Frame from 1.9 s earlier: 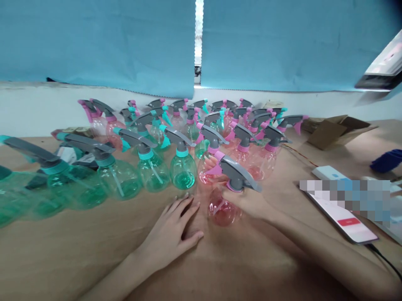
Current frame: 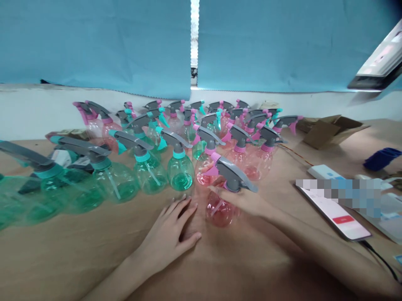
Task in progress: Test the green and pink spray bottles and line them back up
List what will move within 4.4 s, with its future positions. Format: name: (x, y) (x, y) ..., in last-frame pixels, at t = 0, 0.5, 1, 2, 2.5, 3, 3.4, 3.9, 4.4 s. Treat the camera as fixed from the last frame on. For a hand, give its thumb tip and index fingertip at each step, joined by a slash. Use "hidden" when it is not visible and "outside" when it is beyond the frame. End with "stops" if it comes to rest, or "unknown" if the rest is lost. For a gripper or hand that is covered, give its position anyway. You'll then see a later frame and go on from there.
right hand: (215, 186)/(212, 186) (217, 196)/(209, 175) (220, 194)/(208, 175) (223, 191)/(224, 190) (221, 190)/(207, 175) unknown

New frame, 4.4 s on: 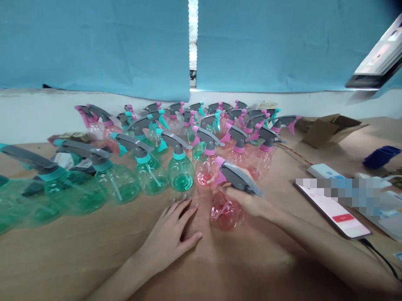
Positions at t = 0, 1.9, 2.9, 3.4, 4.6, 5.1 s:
pink spray bottle: (229, 201) (230, 200) hidden hidden (333, 168) (308, 151)
left hand: (199, 233)/(198, 206) (199, 234)/(198, 207) (199, 234)/(198, 206) (199, 233)/(198, 207) (248, 220)/(252, 204) (262, 211)/(264, 197)

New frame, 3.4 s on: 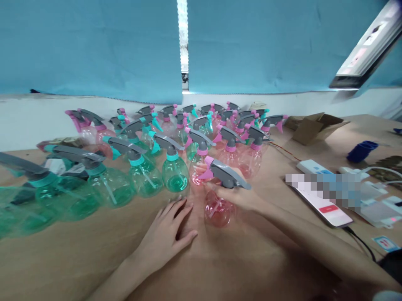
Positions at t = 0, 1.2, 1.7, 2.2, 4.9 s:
pink spray bottle: hidden (299, 164) (283, 150) hidden (269, 162)
green spray bottle: (4, 219) hidden hidden hidden outside
left hand: (195, 232)/(194, 206) (242, 216)/(245, 202) (255, 207)/(257, 194) (254, 202)/(256, 189) (83, 298)/(52, 268)

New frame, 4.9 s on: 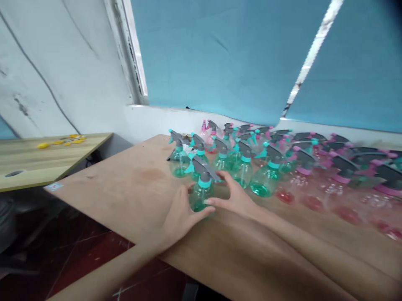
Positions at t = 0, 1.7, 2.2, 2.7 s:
green spray bottle: (202, 191) hidden (332, 210) (333, 209)
left hand: (219, 210)/(205, 187) (293, 238)/(284, 208) (292, 234)/(288, 209) (292, 232)/(289, 209)

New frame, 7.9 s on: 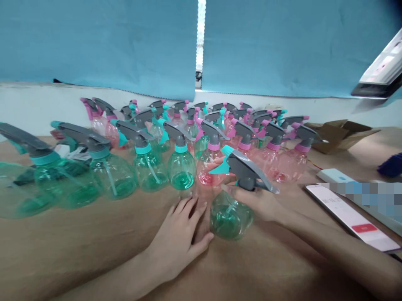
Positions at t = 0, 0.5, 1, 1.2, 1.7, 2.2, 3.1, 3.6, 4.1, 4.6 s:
right hand: (226, 189)/(225, 192) (231, 190)/(231, 198) unknown

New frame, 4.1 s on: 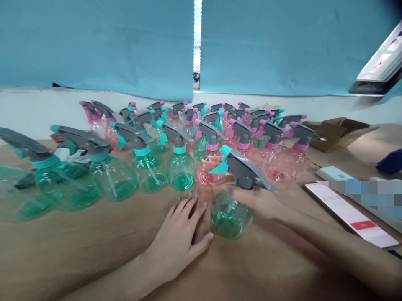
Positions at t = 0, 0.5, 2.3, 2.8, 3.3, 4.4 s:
green spray bottle: (234, 202) (234, 202) (235, 203) (235, 201) (223, 204) hidden
left hand: (211, 234)/(207, 205) (211, 236)/(207, 207) (211, 235)/(207, 206) (211, 234)/(207, 205) (208, 241)/(203, 197) unknown

